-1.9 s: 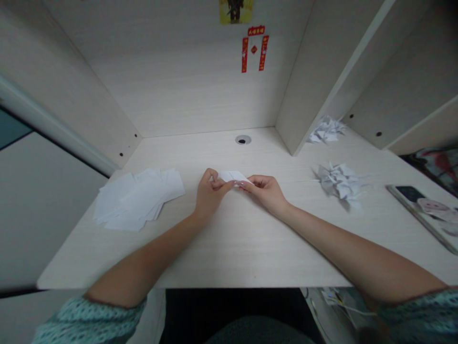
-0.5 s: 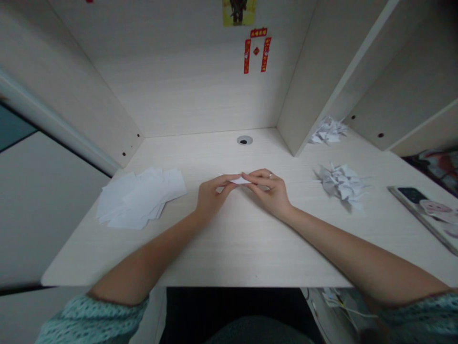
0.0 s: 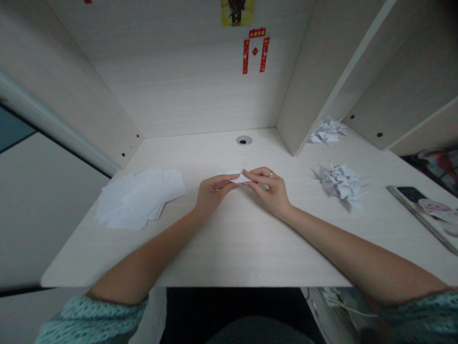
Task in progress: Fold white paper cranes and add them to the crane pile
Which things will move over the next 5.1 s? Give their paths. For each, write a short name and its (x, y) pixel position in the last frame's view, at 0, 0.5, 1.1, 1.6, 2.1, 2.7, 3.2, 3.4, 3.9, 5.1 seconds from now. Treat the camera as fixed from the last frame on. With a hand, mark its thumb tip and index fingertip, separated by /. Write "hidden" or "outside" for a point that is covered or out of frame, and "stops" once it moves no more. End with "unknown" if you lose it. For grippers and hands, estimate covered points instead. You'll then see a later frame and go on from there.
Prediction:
left hand: (238, 184)/(239, 177) (238, 182)/(239, 180) (238, 182)/(237, 180) (235, 180)/(234, 178) (237, 182)/(236, 180) (237, 182)/(237, 178) (234, 182)/(233, 173) (235, 182)/(234, 174) (235, 181)/(235, 175) (235, 179)/(230, 168)
right hand: (246, 183)/(241, 172) (244, 184)/(243, 180) (242, 184)/(243, 182) (245, 181)/(247, 180) (243, 183)/(242, 181) (243, 182)/(243, 179) (243, 182)/(243, 177) (243, 181)/(242, 177) (243, 181)/(243, 178) (244, 181)/(243, 173)

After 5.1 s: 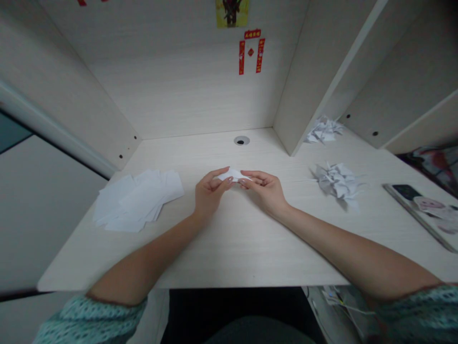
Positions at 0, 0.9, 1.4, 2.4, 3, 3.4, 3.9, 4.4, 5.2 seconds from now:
partly folded white paper crane: (233, 174) (232, 176) (232, 176) (232, 180) (236, 183) (236, 182) (240, 179) stops
left hand: (233, 180)/(228, 169) (233, 184)/(222, 186) (230, 180)/(219, 179) (229, 182)/(224, 169) (235, 184)/(230, 176) (233, 182)/(224, 175) (234, 184)/(236, 180) stops
right hand: (242, 181)/(241, 174) (239, 184)/(239, 171) (239, 184)/(239, 175) (244, 181)/(244, 169) (241, 183)/(238, 180) (237, 193)/(233, 181) (240, 186)/(238, 174) (241, 185)/(239, 175) (242, 182)/(241, 182)

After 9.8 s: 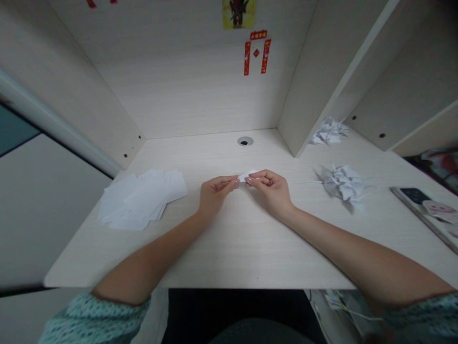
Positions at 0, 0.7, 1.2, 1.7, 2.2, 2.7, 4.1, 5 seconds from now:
partly folded white paper crane: (245, 176) (249, 175) (246, 178) (245, 178) (247, 176) (247, 177) (253, 179) (247, 185)
left hand: (239, 182)/(238, 177) (240, 182)/(235, 171) (243, 187)/(243, 192) (243, 188)/(243, 191) (243, 185)/(241, 189) (236, 183)/(240, 186) (243, 191)/(242, 195) (235, 183)/(237, 177)
right hand: (248, 180)/(250, 178) (252, 175)/(263, 176) (248, 182)/(257, 180) (247, 183)/(258, 182) (250, 176)/(262, 175) (251, 176)/(260, 173) (252, 175)/(264, 163) (245, 182)/(244, 169)

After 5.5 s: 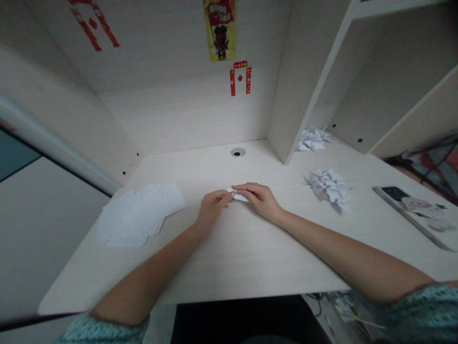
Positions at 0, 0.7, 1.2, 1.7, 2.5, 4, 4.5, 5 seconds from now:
partly folded white paper crane: (238, 195) (232, 188) (232, 188) (231, 188) (228, 190) (237, 192) stops
left hand: (234, 194)/(236, 199) (233, 191)/(230, 184) (235, 194)/(235, 186) (235, 194)/(235, 187) (236, 197)/(231, 183) (235, 195)/(235, 197) stops

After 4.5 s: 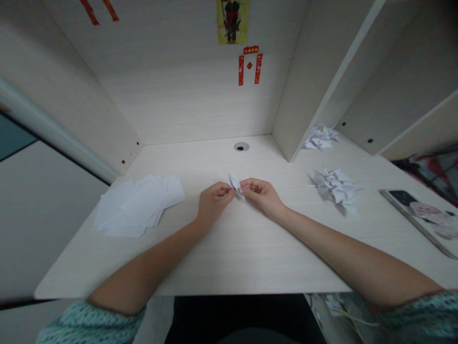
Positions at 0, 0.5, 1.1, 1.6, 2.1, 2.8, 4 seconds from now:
right hand: (240, 191)/(239, 188) (237, 194)/(239, 187) (238, 192)/(237, 189) (237, 194)/(235, 193) (236, 195)/(235, 200) (238, 193)/(237, 198) (241, 191)/(238, 192)

